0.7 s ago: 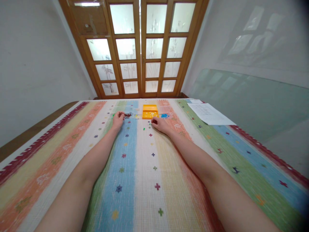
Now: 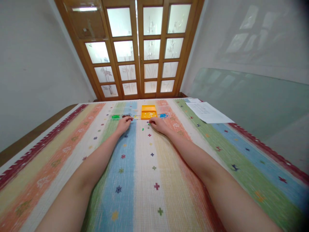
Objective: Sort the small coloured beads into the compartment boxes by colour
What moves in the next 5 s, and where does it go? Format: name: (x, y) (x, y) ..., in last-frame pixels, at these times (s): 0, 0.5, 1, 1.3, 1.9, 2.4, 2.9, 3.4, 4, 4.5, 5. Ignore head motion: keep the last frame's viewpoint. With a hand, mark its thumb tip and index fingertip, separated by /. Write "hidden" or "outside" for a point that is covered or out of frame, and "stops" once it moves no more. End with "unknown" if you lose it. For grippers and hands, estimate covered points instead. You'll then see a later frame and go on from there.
left hand: (130, 121)/(133, 120) (142, 131)/(144, 131) (142, 130)/(144, 130) (132, 123)/(135, 122) (114, 118)/(113, 114) (129, 121)/(131, 118) (141, 125)/(143, 126) (141, 124)/(141, 126) unknown
right hand: (152, 124)/(149, 125) (148, 127)/(146, 127) (148, 126)/(146, 127) (149, 125)/(147, 126) (152, 124)/(150, 125) (151, 125)/(150, 127) (145, 125)/(144, 125) (145, 125)/(144, 126) (149, 124)/(148, 126) stops

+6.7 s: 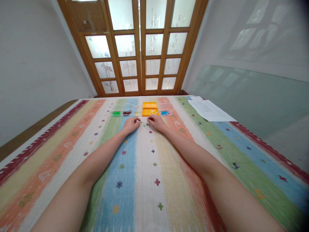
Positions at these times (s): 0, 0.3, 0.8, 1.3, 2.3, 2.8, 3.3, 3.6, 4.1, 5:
left hand: (140, 122)/(141, 122) (141, 124)/(142, 124) (120, 113)/(121, 113) (133, 118)/(135, 117) (124, 114)/(123, 113) (118, 114)/(115, 110) (142, 122)/(143, 123) (144, 123)/(145, 123) (144, 123)/(144, 124) (129, 112)/(128, 113)
right hand: (149, 120)/(148, 122) (148, 120)/(148, 122) (148, 121)/(148, 123) (148, 122)/(147, 124) (149, 123)/(147, 124) (149, 125)/(148, 125) (146, 123)/(146, 124) (145, 122)/(146, 123) (145, 121)/(145, 123) (155, 110)/(153, 111)

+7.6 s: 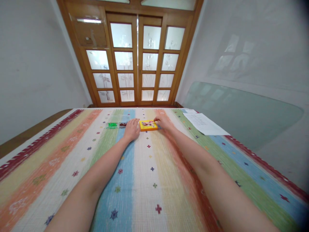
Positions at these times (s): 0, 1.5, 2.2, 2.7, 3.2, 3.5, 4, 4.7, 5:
left hand: (139, 128)/(140, 120) (135, 128)/(136, 122) (133, 126)/(135, 123) (125, 122)/(125, 122) unknown
right hand: (157, 121)/(154, 121) (153, 129)/(152, 125) stops

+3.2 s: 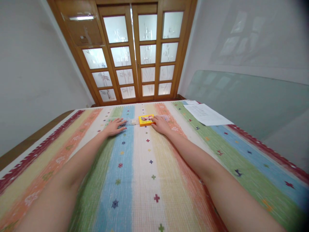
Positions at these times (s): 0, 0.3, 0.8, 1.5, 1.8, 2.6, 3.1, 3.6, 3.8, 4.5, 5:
yellow plastic box with hinged lid: (146, 119) (146, 119) (146, 119) (146, 119) (146, 119) (146, 119) (148, 118) (156, 116) (164, 115) (170, 113) (171, 113)
clear box of green beads: (112, 122) (112, 122) (113, 121) (113, 121) (113, 122) (114, 122) (116, 121) (126, 121) (133, 119) (141, 117) (141, 116)
clear box of dark red beads: (123, 122) (123, 123) (124, 123) (124, 123) (124, 123) (124, 123) (125, 121) (133, 120) (142, 119) (148, 116) (149, 116)
clear box of yellow beads: (134, 122) (134, 122) (134, 122) (134, 122) (134, 122) (134, 122) (135, 120) (142, 119) (152, 118) (158, 116) (159, 115)
right hand: (152, 124)/(151, 120) (152, 124)/(150, 119) (152, 123)/(151, 120) (152, 123)/(151, 120) (152, 122)/(151, 119) (158, 121)/(156, 116) (157, 122)/(154, 116) (161, 120)/(160, 115) (169, 119)/(169, 114) (175, 117)/(176, 112) (176, 117)/(177, 113)

